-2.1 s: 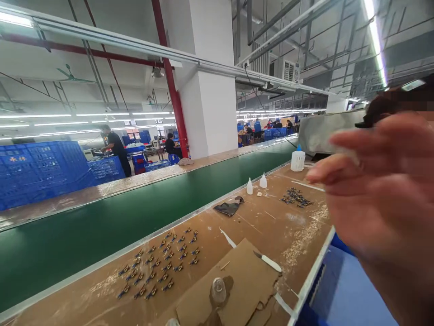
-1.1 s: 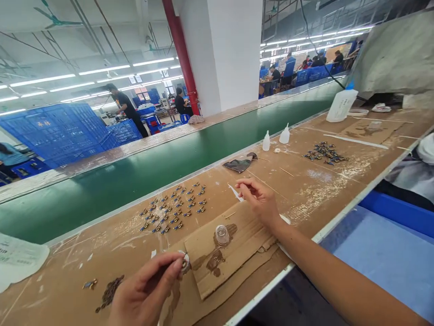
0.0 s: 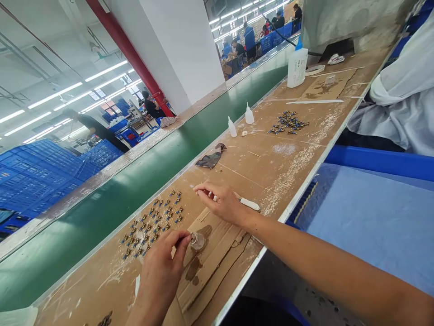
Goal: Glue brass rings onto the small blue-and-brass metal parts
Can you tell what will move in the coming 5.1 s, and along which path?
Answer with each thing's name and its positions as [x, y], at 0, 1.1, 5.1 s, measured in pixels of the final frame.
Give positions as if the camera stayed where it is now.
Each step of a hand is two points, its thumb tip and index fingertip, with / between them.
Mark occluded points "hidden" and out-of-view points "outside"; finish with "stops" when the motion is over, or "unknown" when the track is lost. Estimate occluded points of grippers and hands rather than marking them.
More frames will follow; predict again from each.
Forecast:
small blue-and-brass metal part: [193, 236] [194, 236] outside
left hand: [188, 237]/[190, 240] [191, 237]/[192, 240] outside

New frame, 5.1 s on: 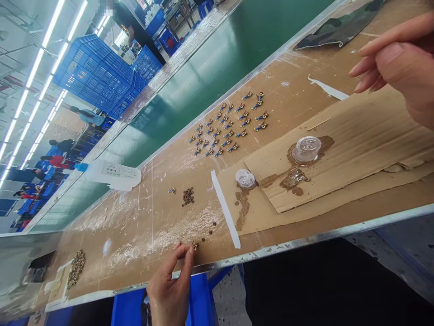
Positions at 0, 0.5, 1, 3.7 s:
small blue-and-brass metal part: [195, 245] [196, 246] [198, 242] [252, 300]
left hand: [190, 252]/[189, 250] [192, 251]/[191, 249] [196, 251]/[198, 246] unknown

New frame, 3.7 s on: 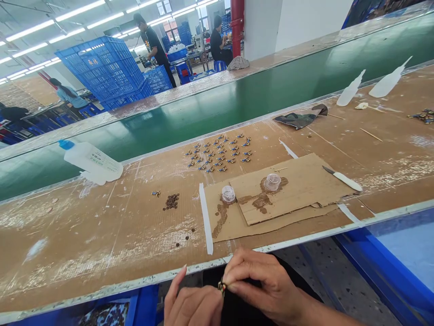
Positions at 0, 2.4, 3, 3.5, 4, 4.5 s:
small blue-and-brass metal part: [222, 286] [217, 290] [226, 301] [186, 211] [192, 172] [192, 174]
right hand: [229, 287]/[223, 288] [228, 296]/[219, 296] [238, 303]/[229, 300] [266, 250]/[255, 244] [265, 233]/[252, 228] [263, 237]/[248, 230]

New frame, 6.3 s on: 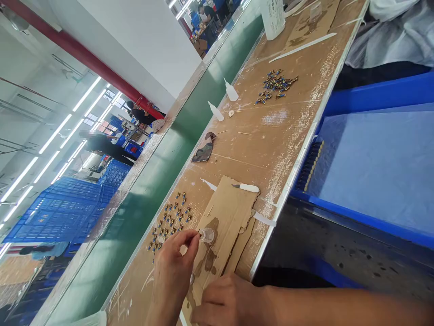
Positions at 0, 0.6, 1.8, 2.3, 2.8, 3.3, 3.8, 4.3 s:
small blue-and-brass metal part: [201, 233] [204, 231] outside outside outside outside outside outside
left hand: [199, 236]/[199, 239] [200, 233]/[201, 235] outside outside outside outside outside outside
right hand: [200, 323]/[202, 322] [200, 322]/[199, 320] outside outside outside outside outside outside

